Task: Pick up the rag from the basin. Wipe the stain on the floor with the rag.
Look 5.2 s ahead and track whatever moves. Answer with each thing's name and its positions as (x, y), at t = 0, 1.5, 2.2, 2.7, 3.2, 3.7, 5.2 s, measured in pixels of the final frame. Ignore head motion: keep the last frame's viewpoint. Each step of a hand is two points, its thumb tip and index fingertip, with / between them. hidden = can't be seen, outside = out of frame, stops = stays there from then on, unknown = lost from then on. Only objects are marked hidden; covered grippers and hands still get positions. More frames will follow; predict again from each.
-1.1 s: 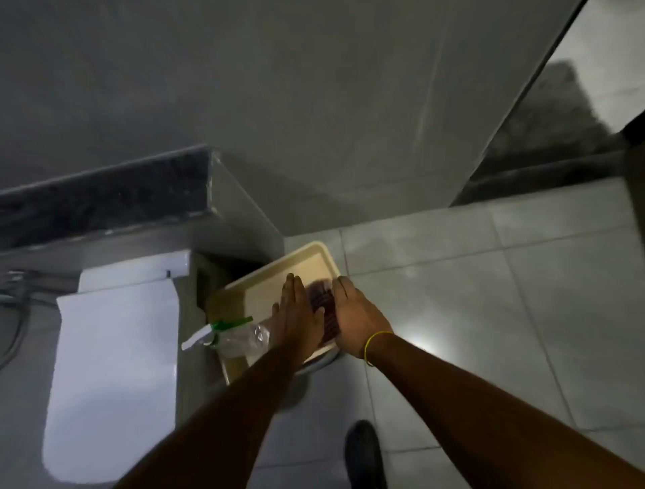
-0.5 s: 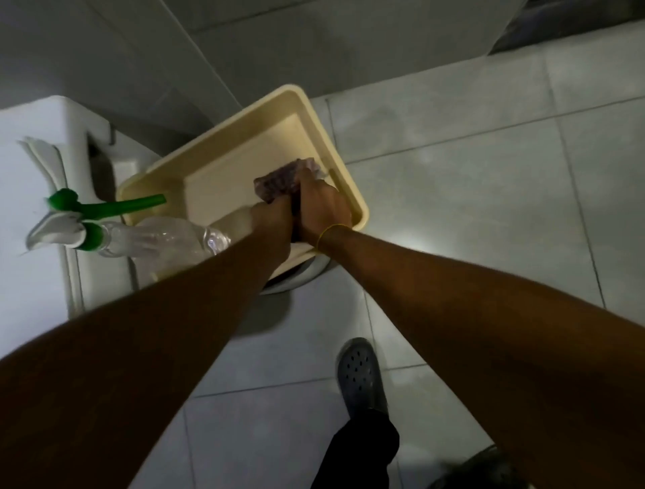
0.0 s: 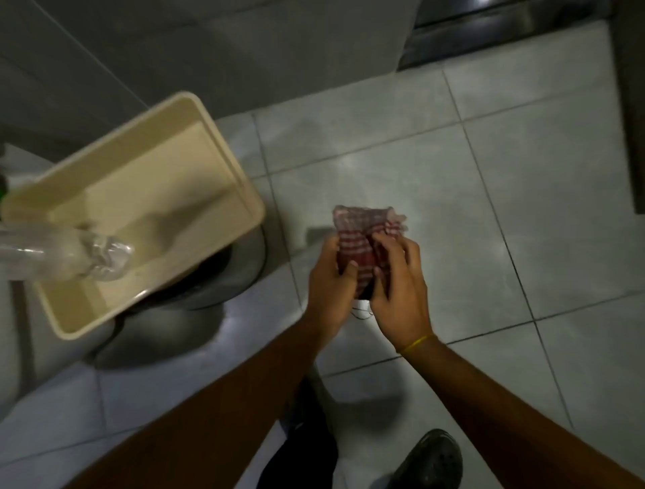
red checked rag: (364, 247) (385, 333) (370, 327) (372, 298) (442, 305) (386, 322) (423, 332)
left hand: (355, 271)/(361, 249) (344, 323)/(327, 292) (346, 322)/(324, 290) (347, 322)/(325, 290) (348, 323)/(325, 289) (350, 314)/(325, 287) (412, 317)/(406, 318)
right hand: (380, 275)/(382, 240) (367, 353)/(376, 324) (358, 353)/(366, 323) (351, 313)/(363, 287) (406, 302)/(432, 289) (376, 349)/(379, 320) (429, 323)/(439, 308)

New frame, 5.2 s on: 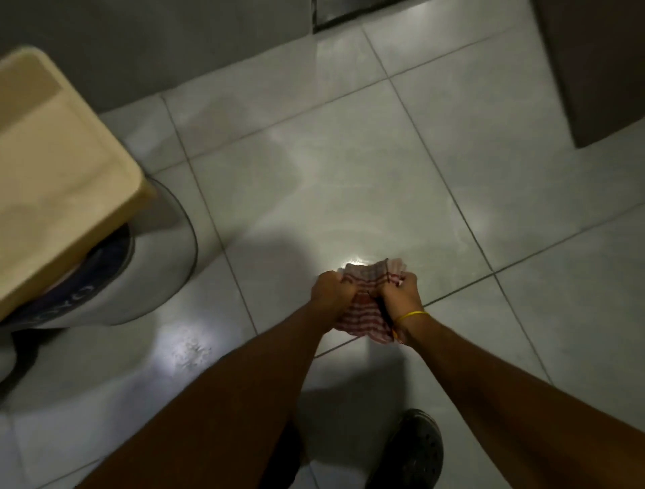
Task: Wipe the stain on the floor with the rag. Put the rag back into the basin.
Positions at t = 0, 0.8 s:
red checked rag: (369, 299) (42, 163)
left hand: (353, 285)/(349, 288) (31, 190)/(24, 146)
right hand: (374, 288)/(384, 271) (67, 162)/(40, 130)

